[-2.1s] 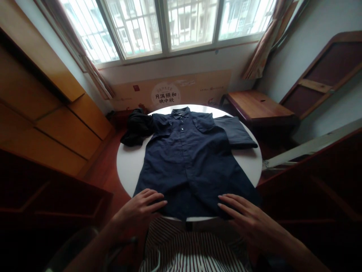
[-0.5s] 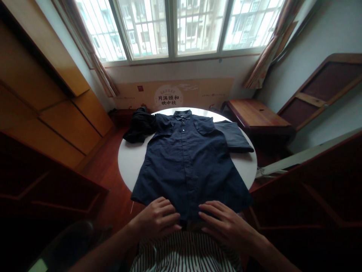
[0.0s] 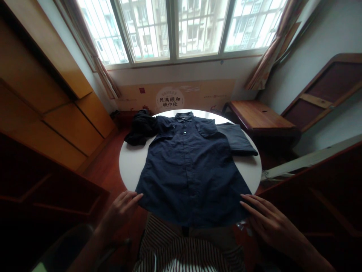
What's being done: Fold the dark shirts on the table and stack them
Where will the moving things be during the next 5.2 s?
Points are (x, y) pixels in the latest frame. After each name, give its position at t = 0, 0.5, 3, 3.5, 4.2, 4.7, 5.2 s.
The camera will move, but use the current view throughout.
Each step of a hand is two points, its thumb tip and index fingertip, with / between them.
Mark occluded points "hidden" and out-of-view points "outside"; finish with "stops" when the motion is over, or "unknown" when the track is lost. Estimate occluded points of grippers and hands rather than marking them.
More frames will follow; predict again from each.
navy button-up shirt: (188, 165) (188, 166) (188, 172) (187, 158) (189, 184) (188, 183) (186, 178)
left hand: (134, 202)/(143, 197) (131, 202)/(134, 200) (159, 114)/(157, 116) (141, 121)/(143, 123) (146, 147)/(147, 146) (153, 144)/(151, 146) (152, 141)/(151, 140)
right hand: (253, 214)/(240, 203) (259, 210)/(250, 193) (206, 114)/(209, 112) (227, 122)/(227, 121) (233, 150)/(230, 148) (222, 137)/(224, 140) (221, 136)/(224, 139)

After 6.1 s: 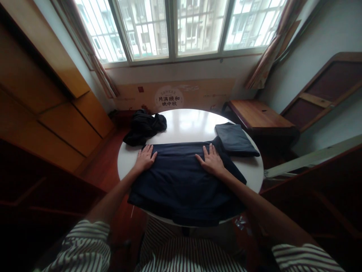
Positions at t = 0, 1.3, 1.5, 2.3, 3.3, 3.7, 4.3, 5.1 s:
navy button-up shirt: (184, 181) (186, 184) (187, 185) (187, 180) (187, 181) (190, 183) (195, 183) (188, 181)
left hand: (156, 153)/(152, 146) (176, 154)/(177, 146) (165, 151)/(165, 144) (140, 198)/(146, 188) (168, 195)/(163, 197) (208, 140)/(209, 141) (218, 138)/(220, 139) (162, 150)/(159, 144)
right hand: (196, 155)/(205, 146) (185, 152)/(188, 144) (193, 149)/(198, 142) (187, 184)/(181, 176) (171, 156)/(171, 152) (232, 169)/(236, 171) (237, 177)/(242, 186) (215, 147)/(211, 136)

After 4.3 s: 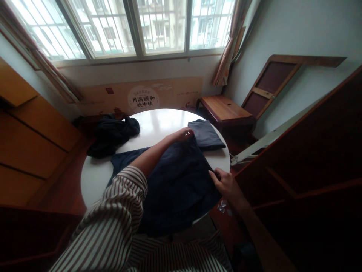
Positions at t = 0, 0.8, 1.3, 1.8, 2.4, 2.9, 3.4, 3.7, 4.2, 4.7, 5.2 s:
navy button-up shirt: (173, 185) (165, 185) (162, 185) (145, 98) (164, 172) (165, 172) (165, 172) (165, 174) (164, 173) (166, 168) (170, 168)
left hand: (191, 135)/(193, 136) (135, 157)/(133, 151) (125, 151)/(120, 155) (87, 102)/(88, 100) (102, 211)/(110, 206) (124, 151)/(120, 149) (119, 150)/(121, 150) (157, 151)/(160, 144) (149, 146)/(151, 139) (125, 149)/(127, 147) (124, 147)/(126, 148)
right hand: (209, 171)/(214, 179) (189, 145)/(185, 134) (190, 138)/(192, 137) (220, 89)/(213, 86) (222, 189)/(211, 183) (192, 137)/(197, 136) (193, 133)/(196, 131) (156, 151)/(157, 144) (149, 160)/(150, 152) (121, 201)/(116, 188) (121, 224)/(111, 206)

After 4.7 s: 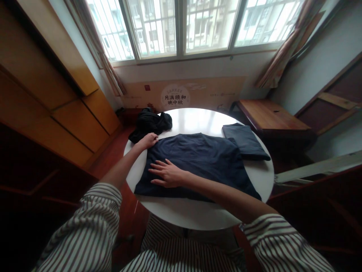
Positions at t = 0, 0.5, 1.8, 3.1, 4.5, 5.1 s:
navy button-up shirt: (195, 166) (197, 168) (197, 166) (195, 168) (195, 167) (212, 170)
left hand: (157, 141)/(158, 139) (157, 139)/(158, 140) (184, 142)/(187, 137) (197, 135)/(198, 134) (153, 173)/(151, 174) (205, 177)/(209, 158)
right hand: (153, 184)/(149, 172) (151, 204)/(144, 186) (182, 197)/(175, 180) (197, 199)/(190, 183) (162, 166)/(163, 166) (181, 142)/(181, 140)

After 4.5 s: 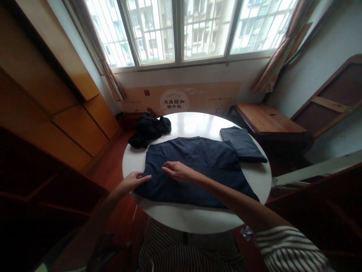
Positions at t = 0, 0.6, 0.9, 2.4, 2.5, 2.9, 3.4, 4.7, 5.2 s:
navy button-up shirt: (194, 170) (210, 173) (212, 164) (195, 174) (189, 175) (187, 176) stops
left hand: (152, 177)/(150, 178) (203, 180)/(207, 160) (238, 199)/(258, 190) (179, 143)/(177, 141) unknown
right hand: (161, 170)/(162, 170) (180, 146)/(180, 143) (217, 149)/(212, 137) (222, 180)/(224, 186) (215, 181)/(218, 189) (215, 187)/(217, 197) (215, 193)/(219, 202) (174, 149)/(174, 151) (165, 144)/(165, 145)

